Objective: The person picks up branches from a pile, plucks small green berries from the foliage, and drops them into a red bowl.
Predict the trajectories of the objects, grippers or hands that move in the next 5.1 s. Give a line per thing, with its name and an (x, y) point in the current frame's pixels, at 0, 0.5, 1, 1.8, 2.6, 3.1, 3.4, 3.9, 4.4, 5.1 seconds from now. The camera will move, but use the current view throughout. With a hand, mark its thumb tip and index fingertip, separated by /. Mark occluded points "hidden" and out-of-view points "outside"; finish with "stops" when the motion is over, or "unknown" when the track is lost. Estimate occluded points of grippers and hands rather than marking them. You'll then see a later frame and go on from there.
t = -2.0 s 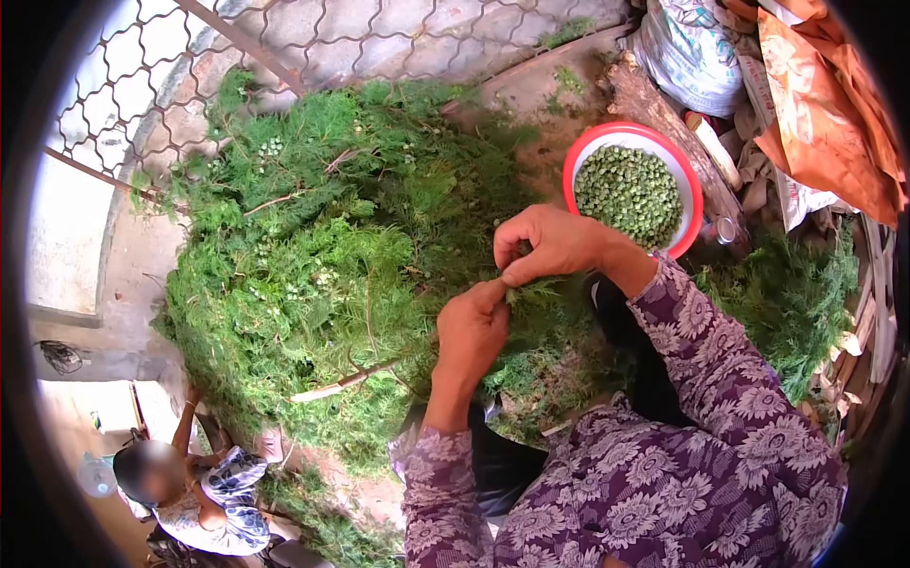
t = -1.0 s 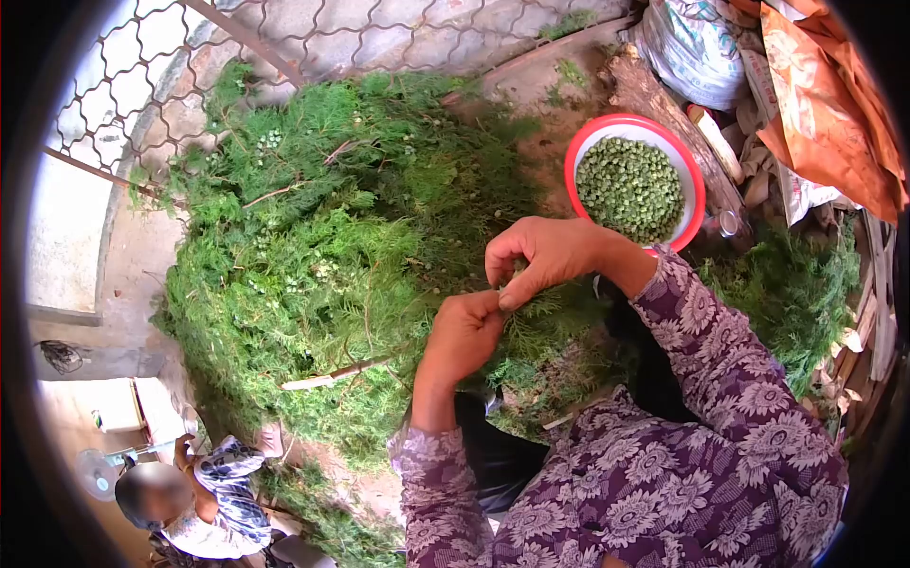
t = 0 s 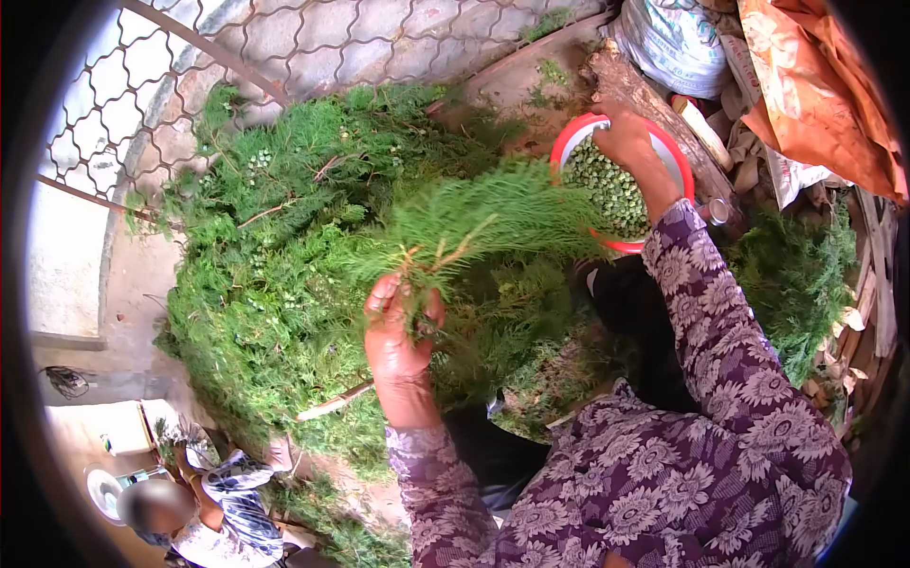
small green conifer sprig: (469, 227) (398, 183) (366, 170) hidden hidden hidden hidden hidden hidden hidden
large conifer branch with green berries: (363, 386) (363, 386) (432, 317) (431, 184) (438, 223) (459, 241) (454, 250) (433, 253) (339, 288) (346, 268)
left hand: (399, 287)/(398, 273) (348, 292)/(356, 270) (332, 271)/(314, 254) (518, 282)/(509, 256) (464, 270)/(459, 253) (470, 282)/(468, 277) (459, 289)/(470, 270) (463, 261)/(482, 256) (337, 278)/(354, 254) (398, 260)/(420, 245)
right hand: (592, 126)/(596, 112) (510, 287)/(481, 255) (484, 305)/(482, 295) (473, 228)/(486, 221) (475, 244)/(473, 247) (458, 262)/(492, 246) (466, 273)/(502, 250) (462, 229)/(472, 227) (448, 289)/(446, 262) (458, 250)/(447, 230)

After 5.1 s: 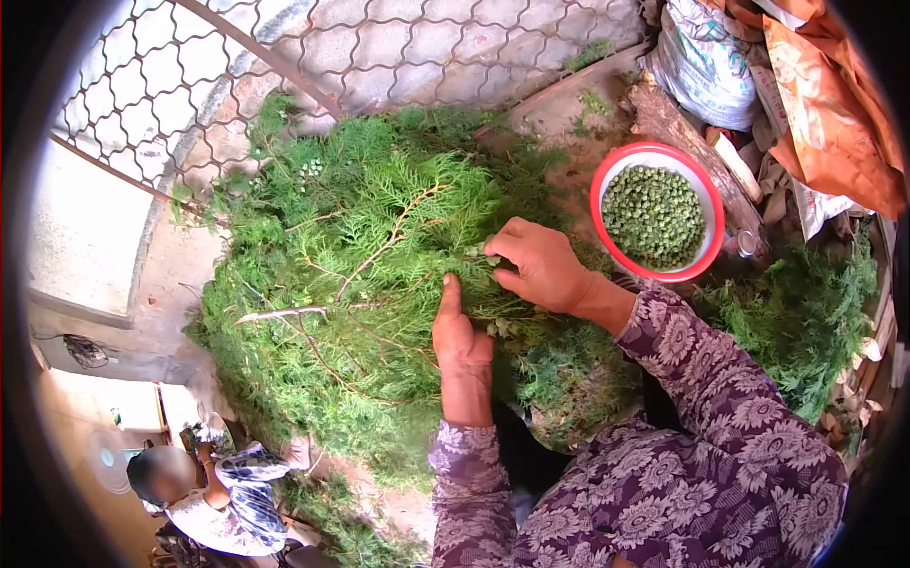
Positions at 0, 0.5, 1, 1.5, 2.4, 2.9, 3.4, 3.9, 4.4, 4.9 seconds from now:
large conifer branch with green berries: (405, 277) (400, 279) (408, 275) (409, 282) (414, 284) (418, 274) (420, 281) (403, 293) stops
left hand: (447, 275)/(467, 263) (448, 267)/(459, 262) (453, 271)/(469, 268) (446, 274)/(469, 267) (450, 279)/(474, 279) (467, 280)/(486, 285) (464, 283)/(487, 286) (423, 289)/(444, 276) (418, 289)/(440, 276) (417, 294)/(434, 283)
right hand: (503, 270)/(494, 251) (492, 307)/(495, 292) (509, 322)/(514, 331) (498, 315)/(501, 304) (502, 312)/(492, 306) (495, 310)/(492, 294) (493, 309)/(491, 303) (519, 299)/(508, 296) (516, 306)/(499, 297) (591, 165)/(583, 151)

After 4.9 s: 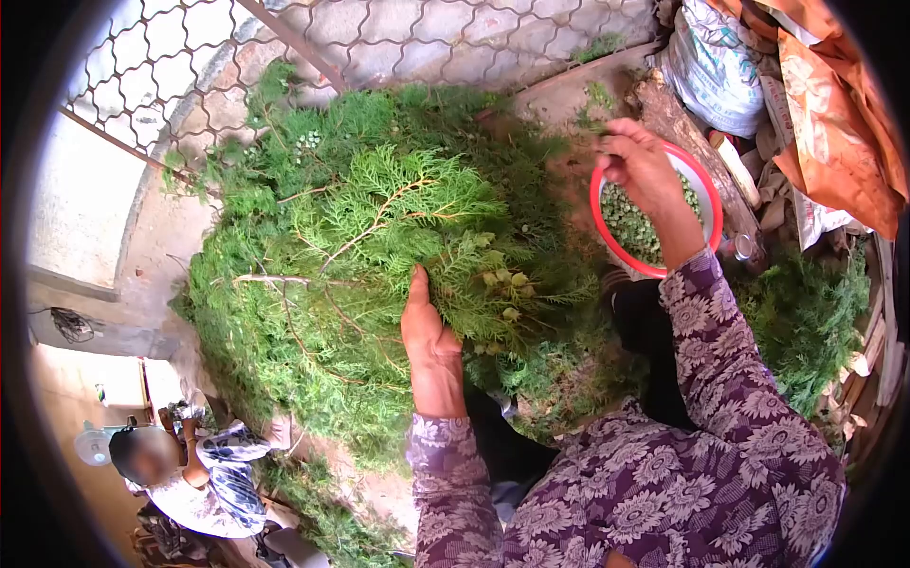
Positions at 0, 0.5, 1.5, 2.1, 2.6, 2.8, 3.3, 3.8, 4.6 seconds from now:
large conifer branch with green berries: (398, 267) (410, 253) (434, 254) (408, 263) (416, 258) (415, 258) (406, 257) (406, 258) (428, 258)
left hand: (416, 267)/(433, 258) (440, 258)/(457, 251) (472, 264)/(479, 263) (434, 264)/(445, 259) (444, 264)/(458, 255) (447, 264)/(460, 256) (437, 266)/(451, 257) (435, 263)/(451, 254) (469, 267)/(481, 261)
right hand: (604, 148)/(597, 135) (555, 232)/(541, 226) (531, 266)/(530, 263) (547, 251)/(534, 251) (521, 271)/(518, 253) (518, 272)/(517, 259) (556, 280)/(552, 289) (520, 275)/(515, 264) (518, 246)/(517, 232)

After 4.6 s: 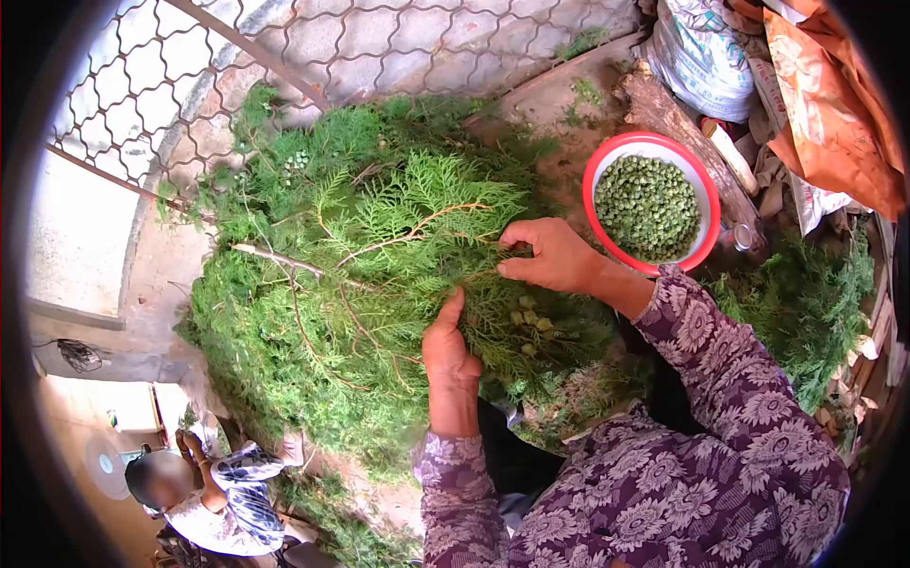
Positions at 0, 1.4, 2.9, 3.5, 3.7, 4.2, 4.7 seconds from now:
large conifer branch with green berries: (415, 281) (410, 279) (405, 277) (379, 291) (391, 283) stops
left hand: (457, 288)/(470, 279) (449, 286)/(466, 276) (431, 278)/(450, 266) (398, 277)/(418, 258) (412, 270)/(434, 253) (427, 271)/(448, 256) (425, 277)/(448, 261)
right hand: (504, 263)/(504, 248) (505, 270)/(497, 255) (506, 285)/(514, 275) (495, 332)/(492, 317) (493, 314)/(493, 290) (489, 314)/(486, 275) (484, 319)/(485, 276)

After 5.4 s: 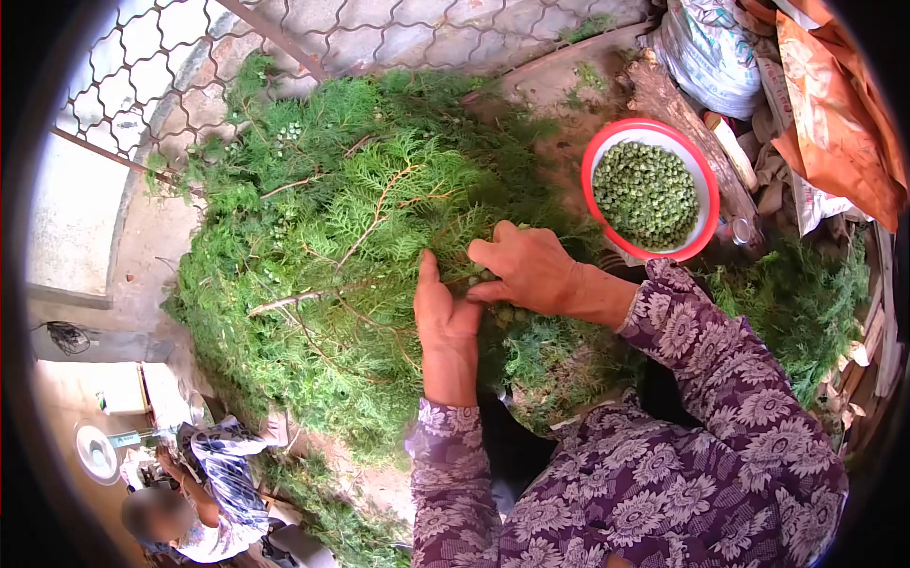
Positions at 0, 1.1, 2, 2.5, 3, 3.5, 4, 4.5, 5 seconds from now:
large conifer branch with green berries: (398, 258) (405, 255) (409, 253) (392, 251) (395, 253) (375, 266) stops
left hand: (425, 251)/(450, 233) (432, 249)/(457, 233) (425, 248)/(454, 234) (406, 251)/(429, 233) (423, 248)/(449, 231) (394, 253)/(418, 232) (394, 251)/(421, 227) (397, 249)/(422, 226) (382, 254)/(407, 231)
right hand: (481, 292)/(487, 258) (484, 292)/(484, 257) (525, 205)/(523, 211) (619, 141)/(629, 135) (481, 272)/(503, 249) (506, 246)/(494, 245) (494, 265)/(495, 251) (491, 284)/(493, 260) (503, 248)/(503, 240)

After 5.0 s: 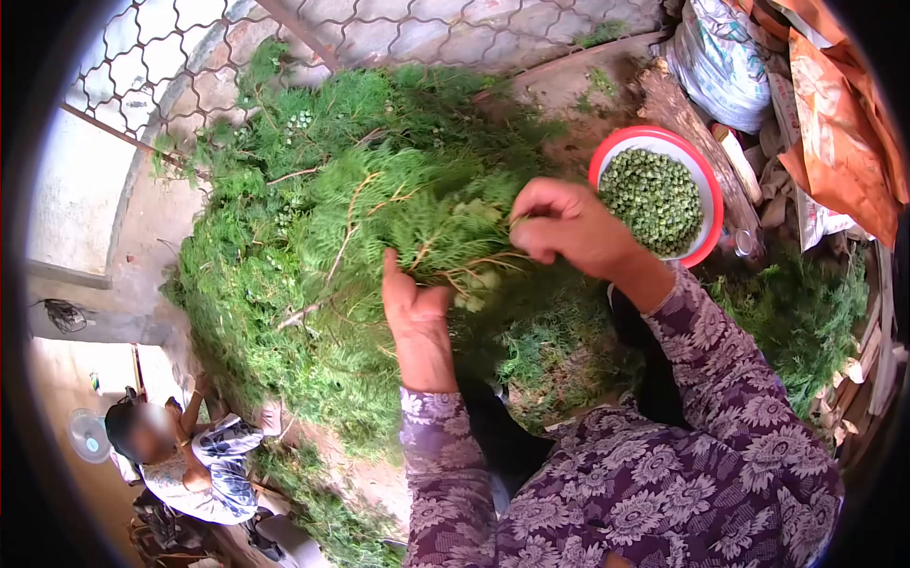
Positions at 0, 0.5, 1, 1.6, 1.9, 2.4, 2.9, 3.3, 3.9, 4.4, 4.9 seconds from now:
large conifer branch with green berries: (384, 253) (382, 254) (387, 250) (372, 251) (380, 244) (394, 234) (396, 231) (400, 238) (419, 239) (402, 247) (434, 236)
left hand: (392, 244)/(417, 222) (384, 247)/(411, 222) (396, 244)/(424, 223) (369, 247)/(395, 226) (398, 234)/(417, 224) (444, 250)/(449, 237) (448, 256)/(454, 249) (438, 253)/(447, 246) (441, 254)/(454, 246) (456, 260)/(464, 259) (471, 264)/(468, 252)
right hand: (516, 242)/(516, 235) (503, 266)/(499, 249) (507, 284)/(514, 266) (636, 157)/(634, 138) (557, 195)/(554, 178) (527, 243)/(520, 221) (525, 230)/(523, 228) (517, 251)/(526, 248) (523, 270)/(531, 268) (520, 271)/(525, 262) (533, 264)/(549, 266)

